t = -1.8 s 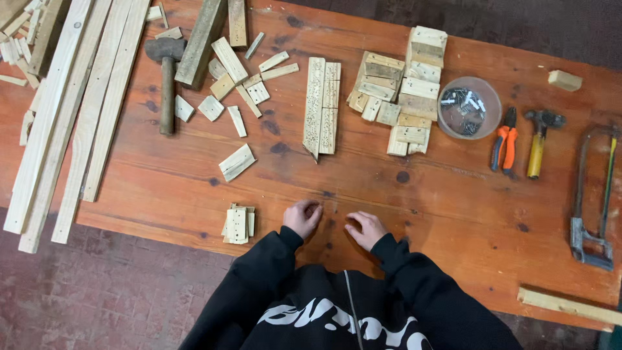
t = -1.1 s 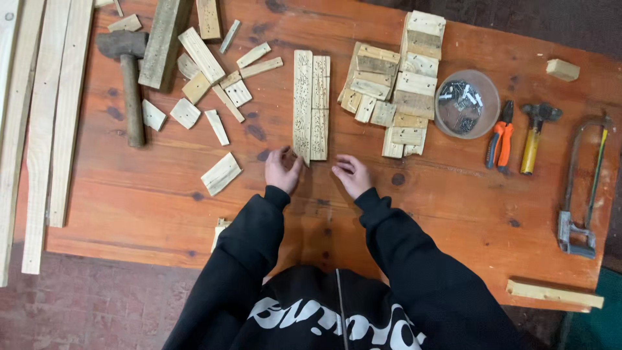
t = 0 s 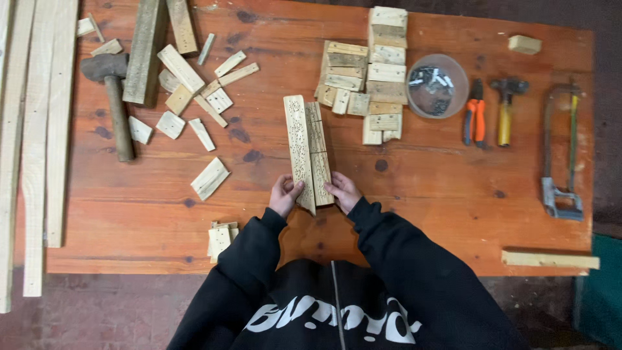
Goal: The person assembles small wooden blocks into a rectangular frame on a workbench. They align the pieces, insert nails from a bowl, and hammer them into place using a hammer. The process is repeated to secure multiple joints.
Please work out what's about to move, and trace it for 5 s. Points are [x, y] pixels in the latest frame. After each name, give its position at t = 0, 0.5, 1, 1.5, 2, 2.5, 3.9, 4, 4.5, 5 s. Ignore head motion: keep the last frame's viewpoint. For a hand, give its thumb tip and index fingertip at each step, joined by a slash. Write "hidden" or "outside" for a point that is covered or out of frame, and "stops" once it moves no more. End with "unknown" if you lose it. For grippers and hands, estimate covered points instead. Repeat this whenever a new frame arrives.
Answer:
long wooden slat with angled end: [299, 151] [362, 184] [389, 201] [397, 206] [399, 205] [396, 206] [422, 203] [423, 204] stops
long wooden slat with square ends: [318, 153] [387, 190] [416, 201] [417, 204] [429, 208] [432, 210] [460, 207] stops
left hand: [303, 182]/[298, 177] [361, 212]/[355, 206] [392, 225]/[385, 221] [400, 231]/[384, 225] [407, 234]/[389, 209] [407, 235]/[385, 209] [432, 233]/[409, 204] [435, 234]/[411, 204] [437, 233]/[415, 202] [438, 232]/[416, 203]
right hand: [324, 182]/[326, 171] [386, 220]/[388, 205] [416, 229]/[417, 216] [417, 234]/[422, 224] [419, 233]/[434, 211] [425, 236]/[438, 206] [451, 230]/[466, 201] stops

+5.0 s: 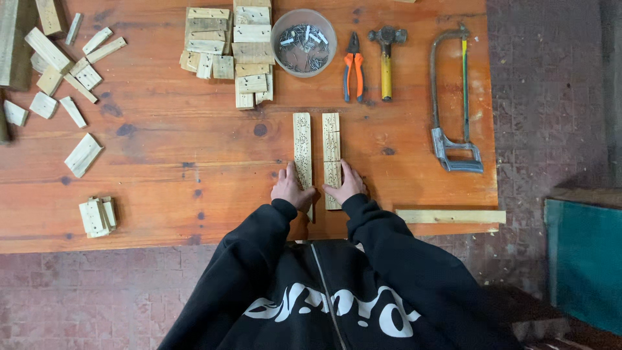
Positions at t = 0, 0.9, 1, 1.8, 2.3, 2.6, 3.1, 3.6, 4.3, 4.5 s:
small wooden block with holes: [93, 218] [93, 218] [93, 218] [93, 218] [93, 218] [93, 218] [93, 218] [96, 217] [163, 169] [221, 164]
left hand: [314, 190]/[292, 162] [314, 191]/[291, 162] [314, 191]/[292, 162] [308, 194]/[279, 170] [250, 214]/[239, 210] [186, 236]/[178, 235] [92, 242]/[76, 243] [109, 235]/[92, 228] [152, 187]/[138, 168] [207, 180]/[201, 162]
right hand: [323, 187]/[341, 158] [323, 187]/[341, 160] [323, 187]/[341, 160] [327, 184]/[345, 161] [265, 208]/[263, 196] [215, 215]/[213, 205] [119, 222]/[113, 212] [114, 209]/[102, 198] [180, 173]/[189, 163] [237, 173]/[245, 154]

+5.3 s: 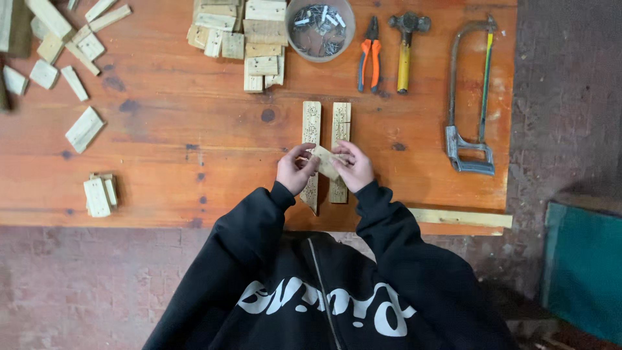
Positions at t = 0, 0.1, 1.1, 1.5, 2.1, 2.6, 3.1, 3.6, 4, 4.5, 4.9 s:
small wooden block with holes: [327, 162] [327, 151] [328, 112] stops
left hand: [319, 159]/[314, 144] [318, 152]/[316, 141] [319, 129]/[310, 100] [320, 128]/[309, 99] [322, 128]/[311, 98] [322, 123]/[313, 98] stops
right hand: [332, 162]/[338, 142] [330, 159]/[341, 137] [334, 127]/[337, 103] stops

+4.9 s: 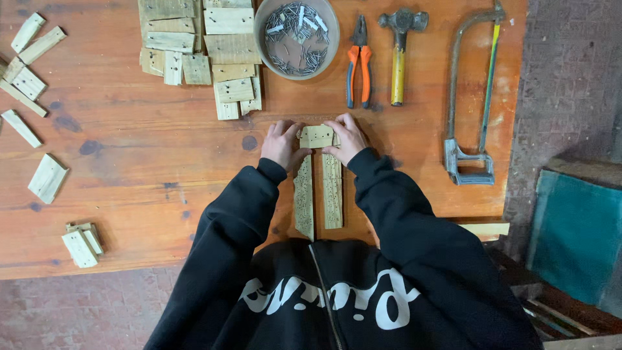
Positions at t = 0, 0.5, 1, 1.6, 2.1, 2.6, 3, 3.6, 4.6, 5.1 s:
left hand: [311, 154]/[303, 124] [312, 153]/[301, 125] [310, 159]/[302, 123] [309, 158]/[300, 124] [310, 157]/[300, 124] [304, 123]/[298, 96] [305, 108]/[288, 72] [304, 99]/[287, 68] [324, 170]/[322, 151] [336, 169]/[329, 148]
right hand: [322, 151]/[324, 123] [323, 152]/[325, 124] [323, 151]/[324, 124] [323, 151]/[324, 124] [322, 151]/[324, 124] [326, 126]/[324, 103] [306, 60]/[300, 44] [300, 40]/[293, 36] [345, 142]/[346, 138] [332, 137]/[330, 135]

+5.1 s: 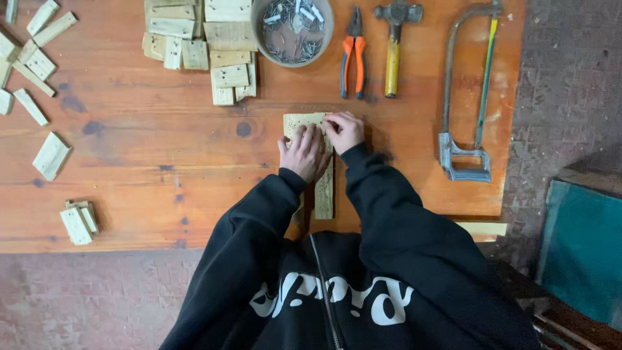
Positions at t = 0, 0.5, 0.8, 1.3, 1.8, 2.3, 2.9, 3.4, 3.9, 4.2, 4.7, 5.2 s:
left hand: [326, 152]/[319, 129] [329, 147]/[318, 127] [329, 150]/[320, 126] [330, 147]/[319, 127] [329, 146]/[318, 126] [326, 150]/[316, 125] [325, 154]/[314, 126] [324, 156]/[315, 127] [326, 158]/[318, 127] [357, 163]/[357, 140] [378, 163]/[381, 128] [376, 156]/[382, 130]
right hand: [325, 120]/[322, 118] [324, 120]/[320, 118] [322, 121]/[318, 121] [323, 121]/[318, 122] [320, 120]/[317, 119] [321, 121]/[317, 120] [322, 119]/[318, 117] [322, 120]/[318, 118] [342, 127]/[340, 126] [373, 118]/[376, 115] [384, 77]/[402, 61] [383, 62]/[400, 50]

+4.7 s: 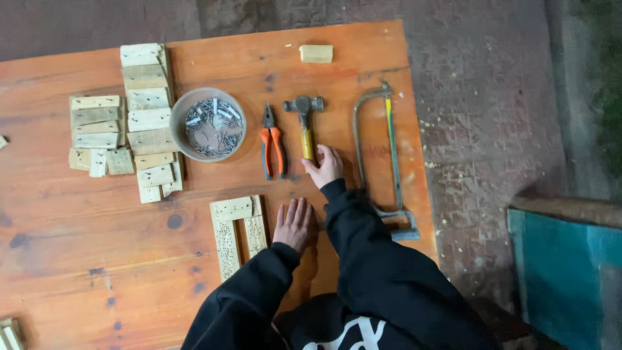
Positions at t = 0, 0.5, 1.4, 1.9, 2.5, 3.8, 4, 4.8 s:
yellow-handled hammer: [306, 128] [311, 127] [273, 242] [253, 240] [251, 239] [255, 239] [256, 238] [264, 232]
left hand: [313, 239]/[310, 206] [312, 230]/[313, 206] [248, 213]/[243, 209] [243, 213]/[243, 213] [244, 213]/[244, 213] [262, 223]/[241, 201] stops
right hand: [304, 161]/[317, 146] [305, 146]/[320, 133] [267, 243]/[276, 246] [253, 243]/[259, 247] [250, 243]/[258, 246] [253, 241]/[260, 246] [255, 239]/[261, 245] [267, 236]/[270, 242]

